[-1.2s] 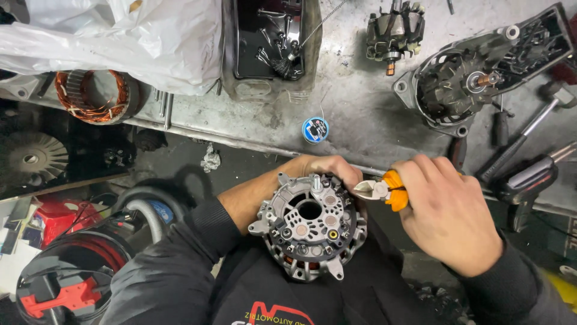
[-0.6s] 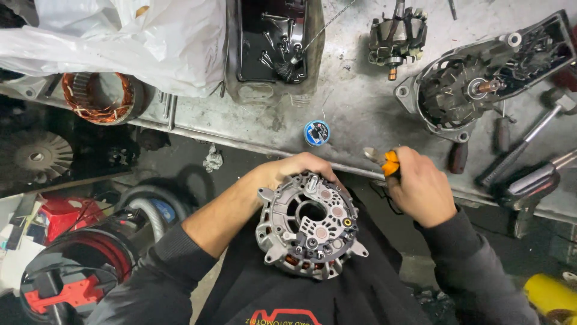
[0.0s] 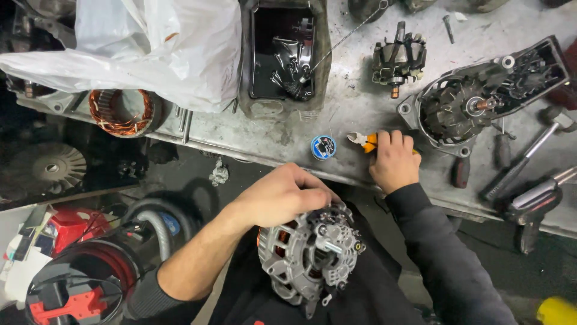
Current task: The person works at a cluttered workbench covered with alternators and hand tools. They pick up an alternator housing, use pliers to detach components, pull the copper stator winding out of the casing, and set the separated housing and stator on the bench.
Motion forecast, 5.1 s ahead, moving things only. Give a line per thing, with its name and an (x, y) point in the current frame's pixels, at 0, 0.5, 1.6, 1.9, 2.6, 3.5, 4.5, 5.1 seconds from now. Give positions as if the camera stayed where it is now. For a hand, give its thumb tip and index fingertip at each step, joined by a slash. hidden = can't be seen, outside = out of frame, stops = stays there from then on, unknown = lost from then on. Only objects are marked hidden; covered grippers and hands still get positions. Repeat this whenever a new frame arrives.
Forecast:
orange-handled cutting pliers: (372, 142) (416, 81) stops
silver alternator housing with rectifier: (309, 253) (350, 219) (431, 195) (418, 193) (378, 174) (371, 138) (396, 140) (376, 138)
copper-wound stator ring: hidden hidden (473, 199) (470, 200) (461, 186) (468, 164) (449, 125) (449, 125)
left hand: (324, 199)/(332, 201) (331, 166)/(351, 167) (419, 234)/(410, 151) (410, 232)/(389, 146) (376, 213)/(361, 145) (374, 158)/(360, 121) (359, 140)/(412, 135) (366, 155)/(383, 139)
right hand: (375, 159)/(381, 137) (398, 201)/(370, 195) (471, 223)/(444, 181) (463, 227)/(449, 192) (488, 190)/(468, 180) (482, 168)/(472, 158) (531, 111)/(531, 115) (455, 117)/(454, 114)

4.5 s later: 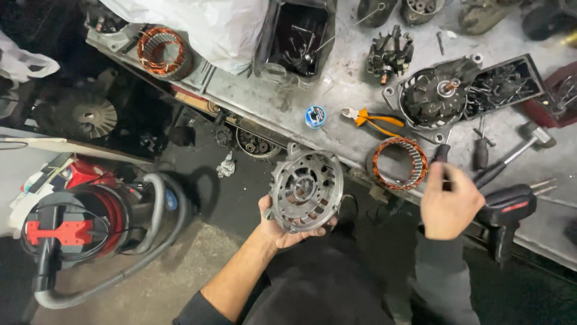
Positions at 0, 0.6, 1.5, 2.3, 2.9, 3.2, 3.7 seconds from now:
silver alternator housing with rectifier: (306, 190) (295, 186) (290, 165) (291, 167) (291, 165) (291, 166) (294, 174)
left hand: (266, 191)/(325, 185) (280, 203)/(307, 185) (306, 187)/(264, 152) (306, 189)/(264, 153) (308, 189)/(265, 153) (304, 185)/(263, 153) (335, 214)/(324, 196)
right hand: (429, 166)/(432, 169) (355, 171)/(356, 167) (390, 178)/(395, 171) (387, 178)/(391, 170) (380, 177)/(385, 172) (379, 178)/(385, 171) (386, 191)/(390, 181)

